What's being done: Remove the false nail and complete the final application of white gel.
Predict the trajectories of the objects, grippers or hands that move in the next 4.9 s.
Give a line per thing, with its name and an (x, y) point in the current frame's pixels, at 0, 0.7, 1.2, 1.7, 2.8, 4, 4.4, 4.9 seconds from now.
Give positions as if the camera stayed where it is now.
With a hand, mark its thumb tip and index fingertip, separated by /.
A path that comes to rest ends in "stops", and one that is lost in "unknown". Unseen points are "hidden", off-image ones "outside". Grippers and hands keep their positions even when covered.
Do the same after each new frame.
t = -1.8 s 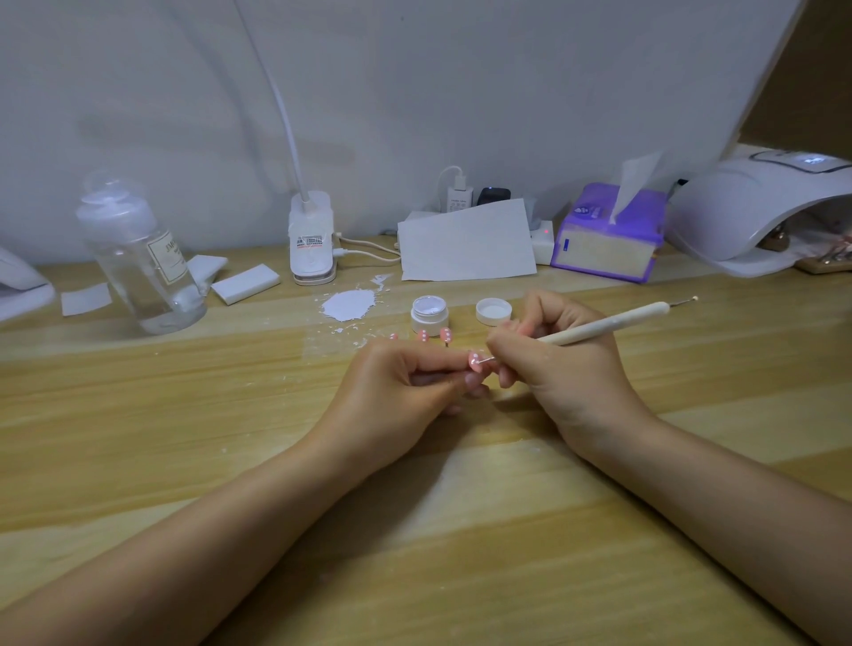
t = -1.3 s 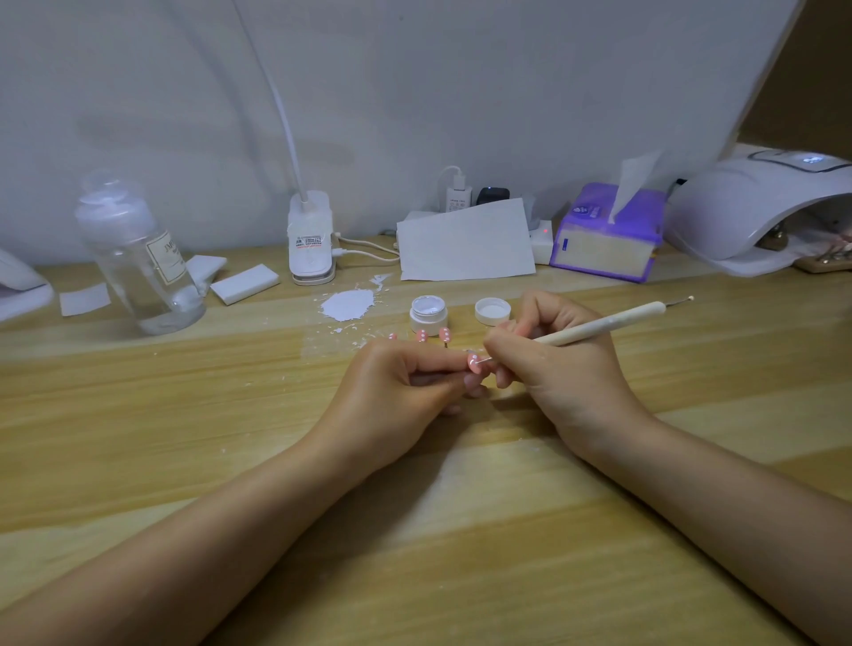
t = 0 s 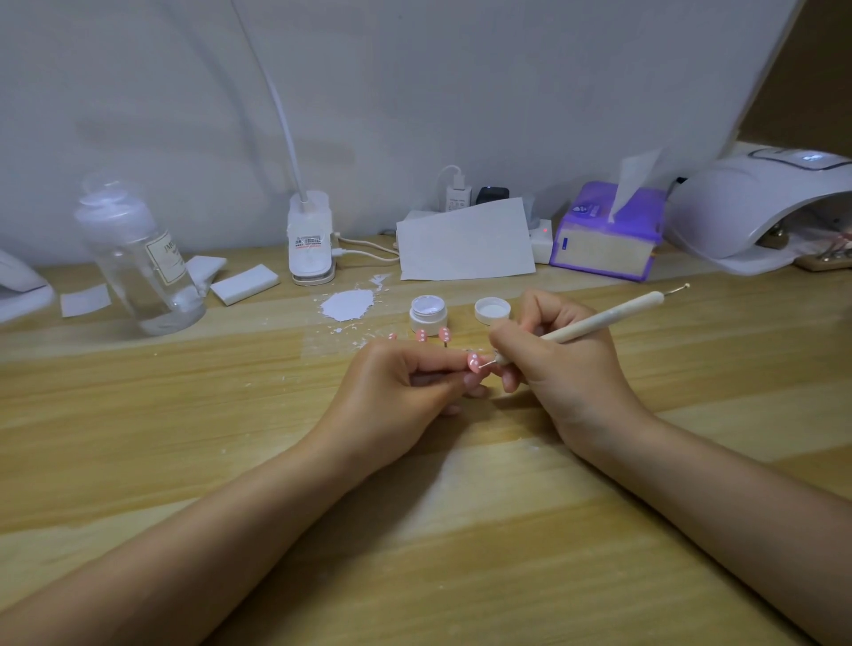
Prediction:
right hand: (479, 330)/(528, 345) (479, 333)/(520, 348) (479, 332)/(522, 349) (474, 315)/(514, 319) (483, 329)/(532, 333) (481, 329)/(538, 339) stops

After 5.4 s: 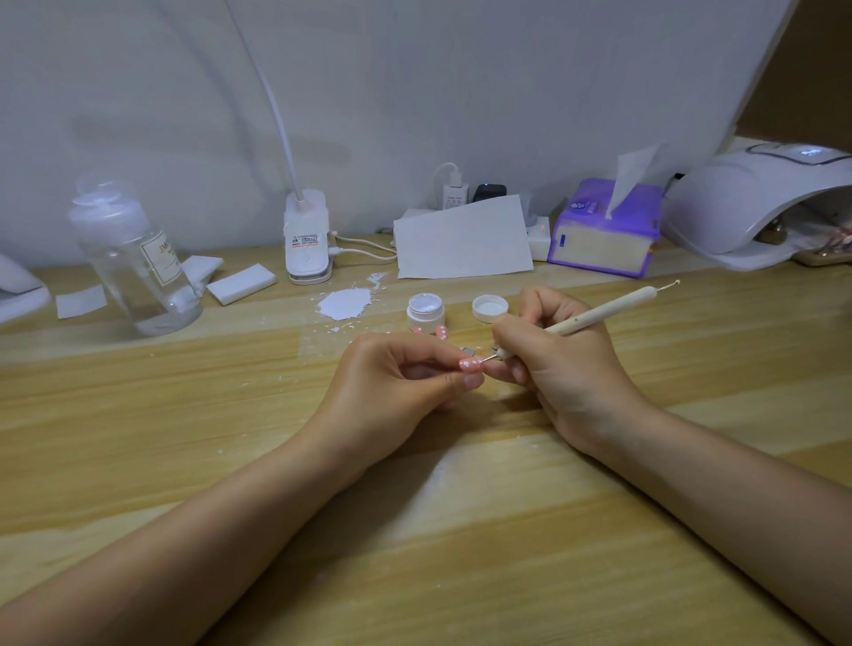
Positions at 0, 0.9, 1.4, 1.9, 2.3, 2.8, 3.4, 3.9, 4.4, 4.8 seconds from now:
white dotting tool: (582, 321) (583, 320) (605, 318) (626, 332) (564, 352) (562, 350) (549, 337) (546, 338) (569, 330) (558, 339)
pink false nail on a metal peg: (470, 364) (471, 364) (472, 357) (472, 348) (460, 338) (464, 332) stops
left hand: (482, 382)/(485, 370) (483, 380)/(487, 368) (484, 369)/(497, 359) (484, 362)/(506, 351) (468, 350)/(497, 340) (475, 351)/(504, 341) (483, 356)/(494, 411) (475, 362)/(500, 386) (476, 374)/(497, 383) (476, 378)/(499, 385)
right hand: (479, 326)/(533, 339) (481, 322)/(533, 333) (493, 298)/(527, 322) (520, 254)/(501, 311) (459, 350)/(468, 300) (456, 339)/(472, 300) (461, 326)/(474, 300) (460, 341)/(474, 308) (486, 333)/(507, 301) (482, 329)/(505, 303)

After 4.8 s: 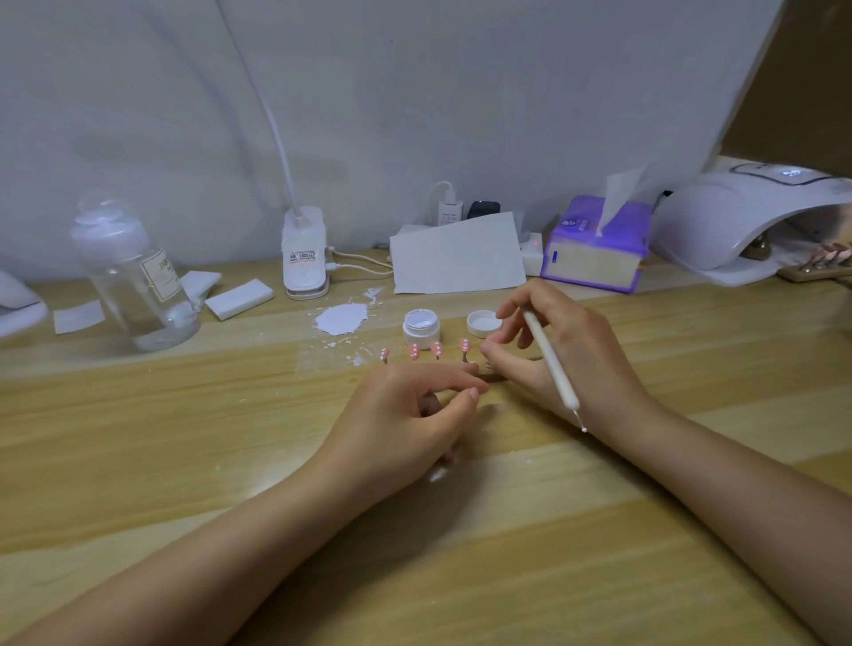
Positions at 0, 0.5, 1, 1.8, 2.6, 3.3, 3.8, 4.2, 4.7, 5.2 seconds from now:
white dotting tool: (550, 356) (575, 355) (559, 364) (558, 263) (461, 259) (449, 265) (500, 238) (583, 325) (579, 331) (574, 331)
pink false nail on a metal peg: (491, 341) (495, 336) (462, 352) (468, 364) (458, 360) (458, 360) (458, 363) (465, 376) (469, 385) (469, 386)
left hand: (470, 394)/(493, 401) (469, 381)/(486, 372) (472, 368)/(494, 375) (476, 375)/(491, 382) (473, 372)/(481, 375) (474, 371)/(482, 380) (469, 374)/(481, 377) (467, 385)/(484, 392) (466, 392)/(483, 402) (461, 393)/(482, 397)
right hand: (477, 345)/(499, 320) (484, 338)/(503, 311) (470, 343)/(474, 314) (558, 250)/(562, 232) (411, 236)/(437, 278) (425, 261)/(443, 282) (472, 174)/(435, 236) (484, 285)/(498, 334) (469, 336)/(509, 356) (467, 344)/(499, 354)

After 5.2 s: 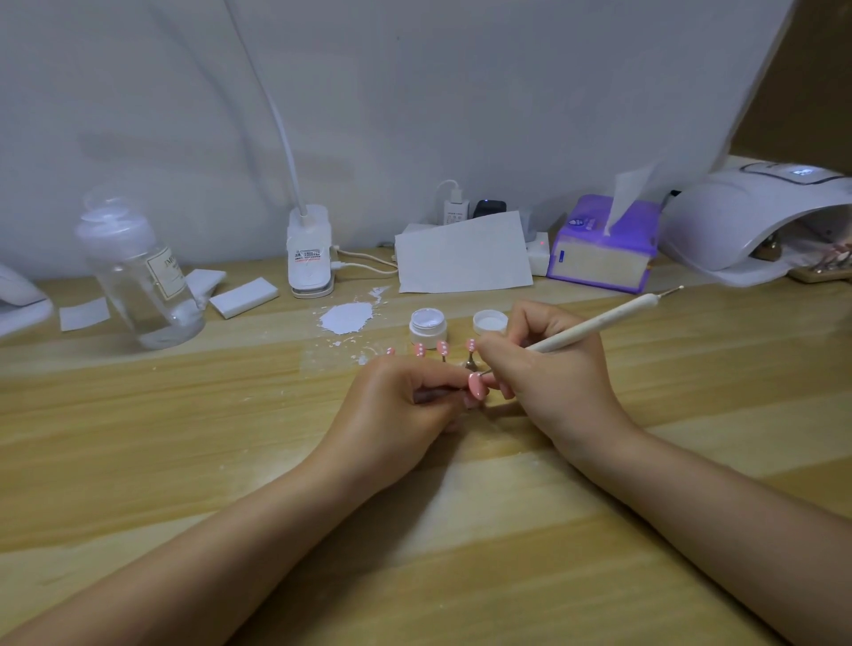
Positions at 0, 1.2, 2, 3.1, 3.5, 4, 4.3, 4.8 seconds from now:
right hand: (473, 343)/(507, 354) (470, 344)/(512, 361) (472, 345)/(510, 359) (469, 344)/(511, 358) (472, 346)/(514, 361) (483, 325)/(529, 350) (481, 332)/(526, 354) (474, 345)/(519, 363)

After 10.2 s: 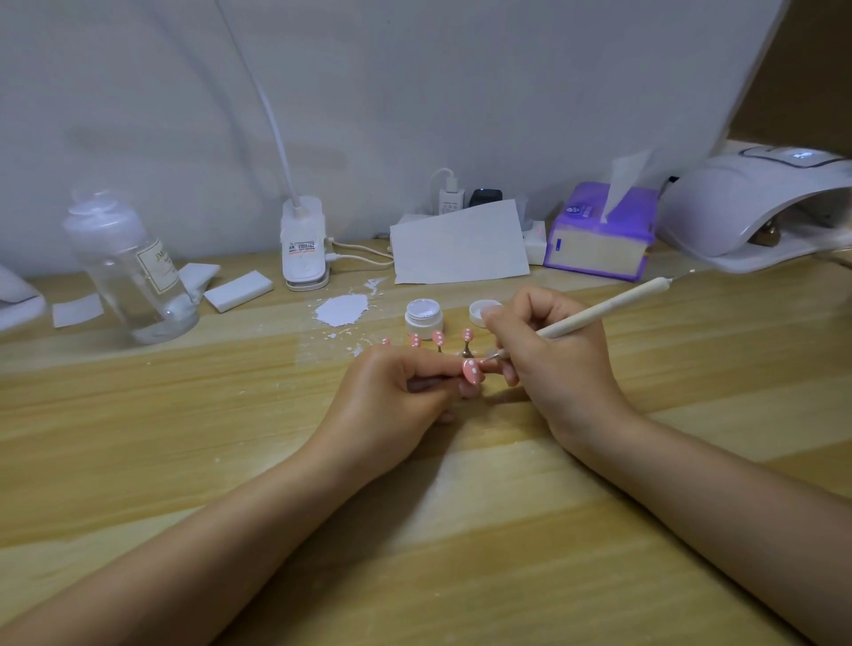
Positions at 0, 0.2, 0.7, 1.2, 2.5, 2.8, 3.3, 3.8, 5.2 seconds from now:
white dotting tool: (588, 316) (581, 316) (572, 317) (570, 316) (569, 316) (583, 314) (582, 328) stops
pink false nail on a metal peg: (471, 372) (470, 370) (470, 370) (470, 370) (470, 370) (469, 366) stops
left hand: (470, 381)/(497, 381) (465, 380)/(503, 370) (471, 380)/(502, 374) (466, 381)/(495, 380) (469, 380)/(502, 377) (472, 377)/(496, 374) (474, 368)/(498, 359) (477, 372)/(501, 367) (479, 373)/(506, 367)
right hand: (473, 305)/(520, 343) (471, 325)/(519, 350) (465, 334)/(510, 354) (461, 335)/(509, 353) (460, 332)/(510, 354) (470, 310)/(515, 345) (459, 322)/(506, 332) (471, 341)/(518, 346) (465, 344)/(516, 351)

